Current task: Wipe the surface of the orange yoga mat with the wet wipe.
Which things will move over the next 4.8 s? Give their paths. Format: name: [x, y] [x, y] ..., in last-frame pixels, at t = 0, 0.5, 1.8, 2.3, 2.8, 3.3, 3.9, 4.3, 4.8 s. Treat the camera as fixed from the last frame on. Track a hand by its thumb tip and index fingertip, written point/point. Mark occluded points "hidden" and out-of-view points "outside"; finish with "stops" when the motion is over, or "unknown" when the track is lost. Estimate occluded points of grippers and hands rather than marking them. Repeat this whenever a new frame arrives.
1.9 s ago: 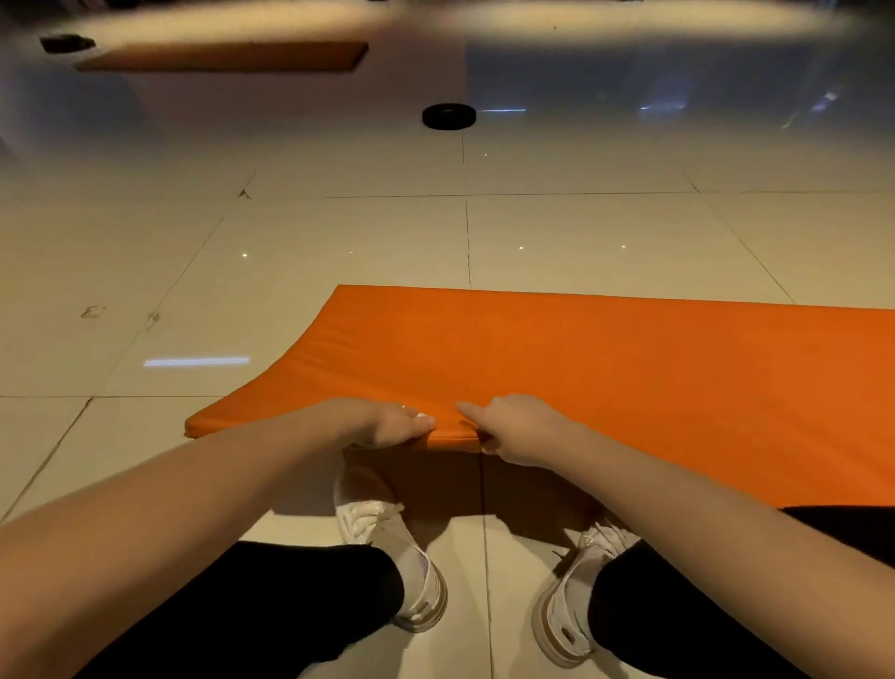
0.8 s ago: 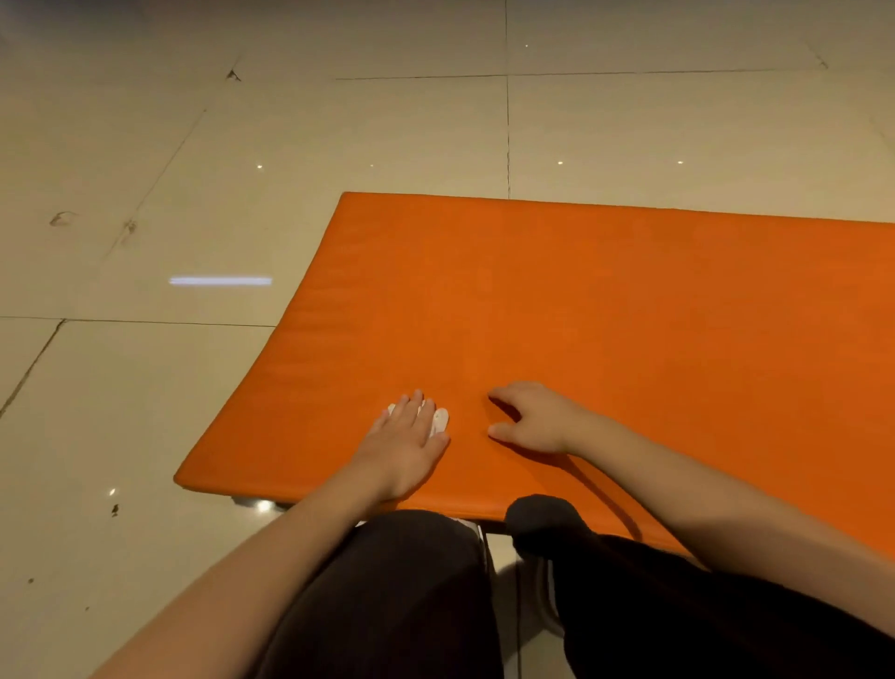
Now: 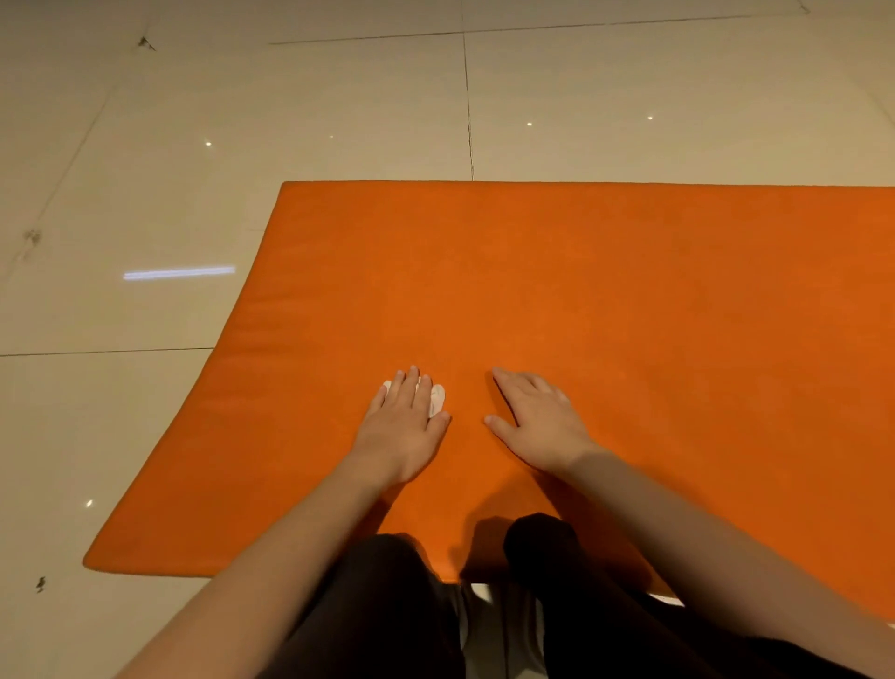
white wet wipe: [420, 398] [431, 373] [412, 286] [417, 245] [419, 228] [448, 202] [487, 192] [501, 198] [495, 231]
left hand: [445, 405]/[423, 367] [452, 388]/[437, 344] [443, 307]/[416, 274] [444, 267]/[421, 234] [445, 252]/[423, 217] [472, 222]/[451, 189] [509, 212]/[494, 177] [517, 219]/[506, 187] [509, 260]/[498, 222]
right hand: [483, 409]/[493, 360] [498, 375]/[511, 328] [498, 327]/[506, 287] [494, 302]/[501, 276] [494, 304]/[503, 279] [494, 305]/[502, 277] [518, 285]/[519, 266] [528, 281]/[529, 266] [528, 279]/[529, 265]

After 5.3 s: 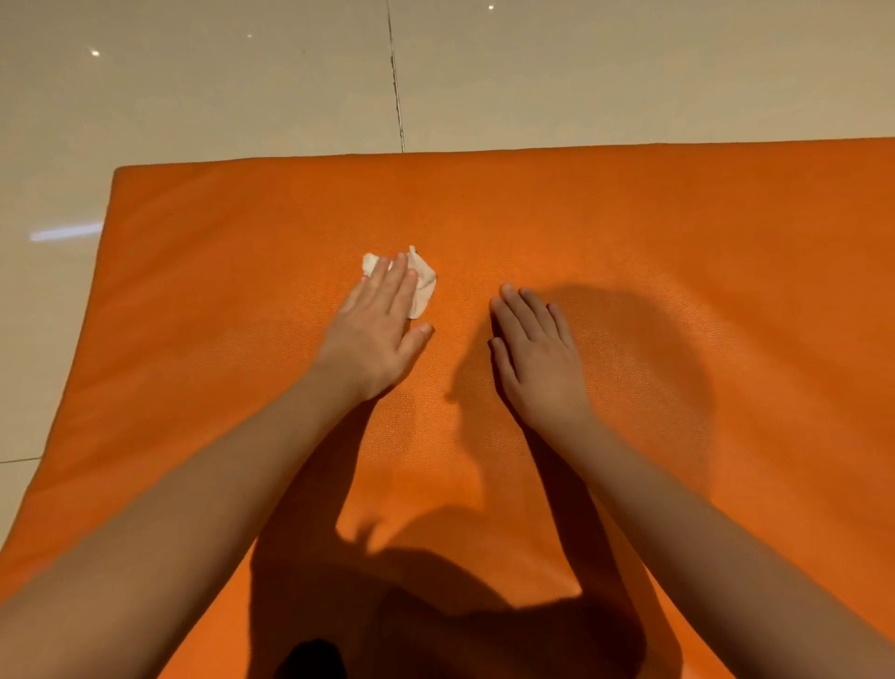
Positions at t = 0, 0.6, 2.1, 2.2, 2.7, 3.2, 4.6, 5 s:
white wet wipe: [406, 280] [438, 398] [469, 527] [477, 533] [490, 576] outside [543, 562] [540, 547]
left hand: [432, 324]/[411, 264] [452, 453]/[439, 371] [398, 549]/[367, 483] [402, 555]/[371, 488] [403, 575]/[371, 505] [403, 585]/[373, 514] [430, 626]/[406, 517] [439, 593]/[409, 507]
right hand: [497, 335]/[499, 298] [518, 392]/[518, 347] [471, 568]/[460, 536] [495, 562]/[481, 542] [481, 583]/[469, 543] outside [542, 565]/[545, 554] [540, 542]/[524, 518]

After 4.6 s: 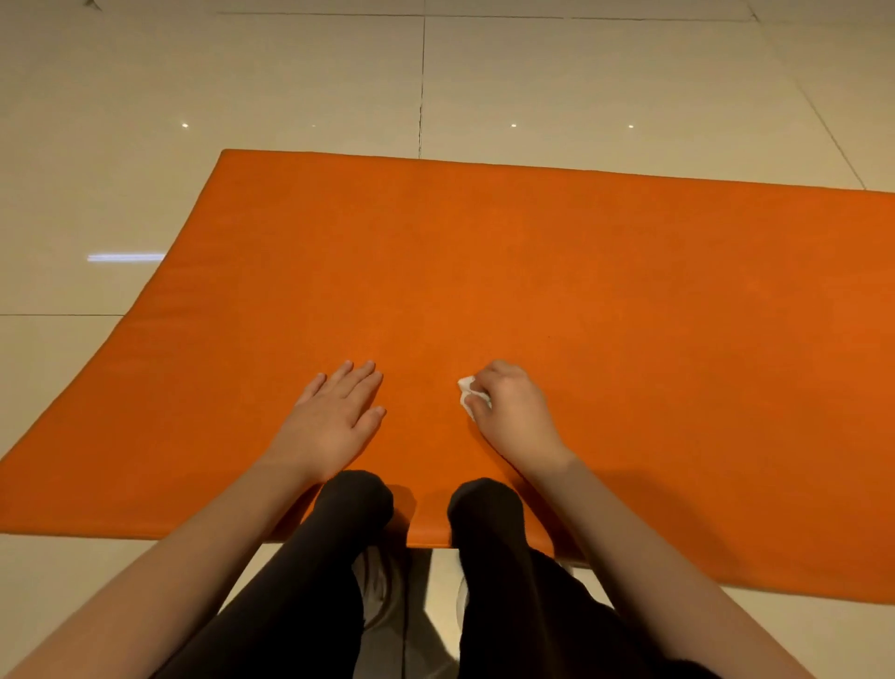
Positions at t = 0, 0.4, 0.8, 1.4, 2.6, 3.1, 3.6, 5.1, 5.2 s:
white wet wipe: [473, 395] [472, 386] [447, 364] [480, 321] [499, 249] [484, 229] [479, 199] [511, 254] [542, 242]
left hand: [385, 403]/[380, 362] [394, 388]/[383, 357] [414, 376]/[401, 342] [431, 359]/[418, 324] [426, 338]/[409, 319] [444, 298]/[436, 250] [459, 285]/[456, 227] [475, 308]/[468, 251] [473, 313]/[468, 257]
right hand: [470, 391]/[475, 393] [471, 378]/[464, 368] [451, 362]/[448, 361] [487, 325]/[488, 326] [501, 249]/[502, 251] [485, 229]/[486, 235] [485, 212]/[478, 201] [514, 261]/[514, 267] [545, 245]/[545, 253]

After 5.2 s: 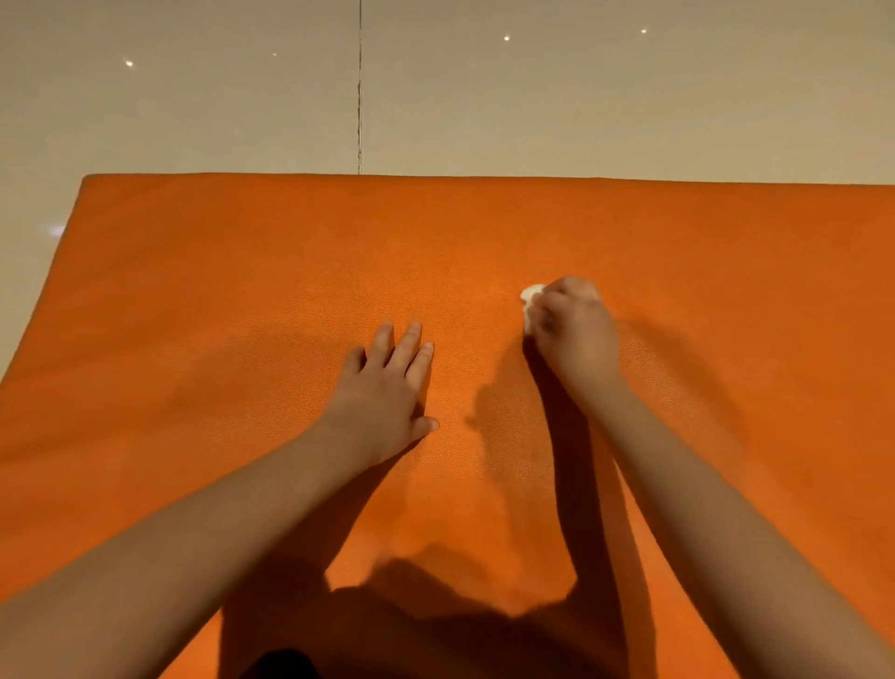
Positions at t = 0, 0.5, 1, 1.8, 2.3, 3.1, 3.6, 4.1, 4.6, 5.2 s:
white wet wipe: [531, 302] [532, 375] [499, 498] [546, 628] [573, 667] outside [607, 676] [557, 657] [585, 597] [564, 496]
left hand: [439, 417]/[430, 332] [442, 478]/[436, 397] [461, 533]/[442, 457] [484, 600]/[448, 504] [483, 599]/[447, 503] [499, 606]/[469, 515] [492, 609]/[467, 520] [493, 605]/[467, 518] [501, 547]/[476, 471] [511, 510]/[486, 442]
right hand: [535, 310]/[535, 317] [535, 386]/[535, 386] [498, 506]/[497, 495] [550, 628]/[542, 624] [570, 661]/[573, 665] outside [606, 665]/[610, 658] [575, 668]/[556, 643] [598, 589]/[583, 574] [578, 512]/[566, 519]

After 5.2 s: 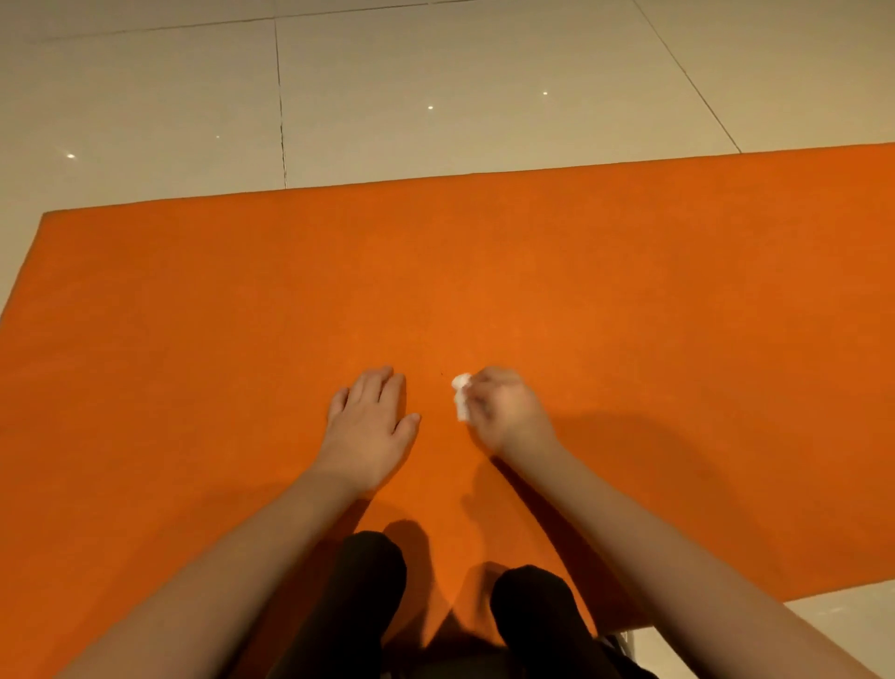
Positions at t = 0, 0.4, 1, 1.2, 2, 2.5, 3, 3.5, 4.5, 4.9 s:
white wet wipe: [463, 395] [442, 374] [485, 270] [459, 278] [481, 197] [504, 192] [514, 248] [567, 275] [590, 446] [613, 479]
left hand: [419, 404]/[399, 366] [421, 398]/[405, 355] [428, 350]/[416, 300] [430, 348]/[417, 300] [452, 321]/[437, 262] [451, 321]/[436, 262] [450, 320]/[445, 275] [474, 376]/[465, 321] [513, 449]/[495, 401] [559, 477]/[533, 420]
right hand: [473, 403]/[469, 414] [451, 375]/[452, 383] [492, 267]/[492, 278] [463, 283]/[467, 283] [493, 194]/[488, 194] [512, 195]/[514, 201] [524, 254]/[518, 247] [576, 274]/[570, 276] [591, 439]/[585, 447] [612, 469]/[611, 475]

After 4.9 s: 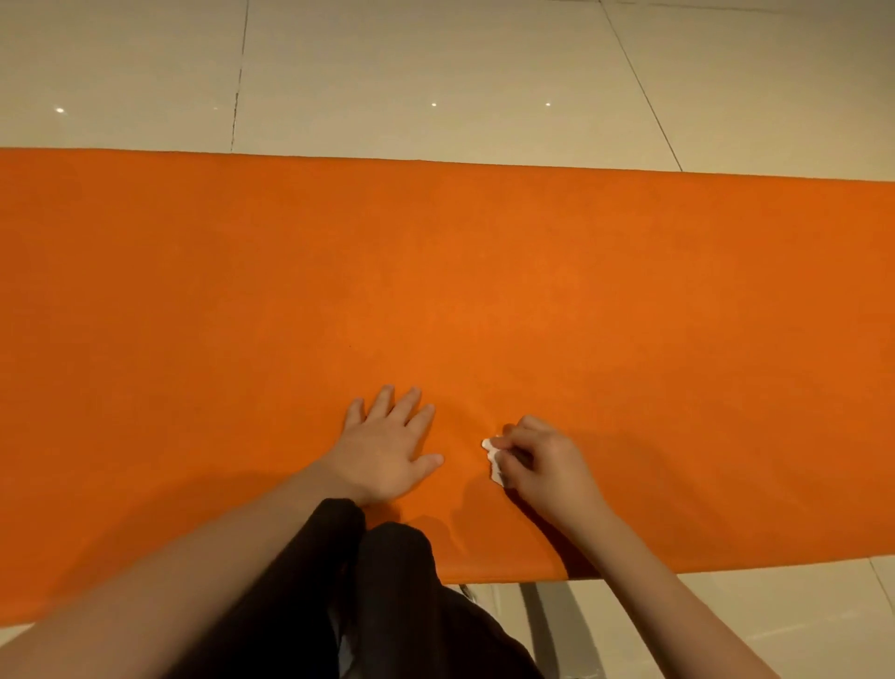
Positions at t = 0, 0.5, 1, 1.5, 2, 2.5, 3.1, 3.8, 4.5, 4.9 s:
white wet wipe: [495, 459] [538, 490] [568, 506] [578, 497] [567, 444] [580, 379] [551, 370] [534, 350] [534, 286] [533, 260]
left hand: [442, 452]/[433, 399] [428, 448]/[424, 404] [424, 448]/[422, 402] [444, 426]/[433, 389] [464, 427]/[457, 385] [486, 400]/[473, 359] [490, 369]/[476, 330] [497, 341]/[476, 306] [492, 317]/[477, 288] [495, 305]/[476, 283]
right hand: [496, 450]/[494, 456] [539, 474]/[531, 471] [572, 488]/[558, 475] [586, 489]/[573, 486] [576, 436]/[567, 435] [597, 374]/[590, 374] [569, 369]/[567, 383] [542, 355]/[541, 358] [543, 290]/[539, 293] [536, 259]/[537, 270]

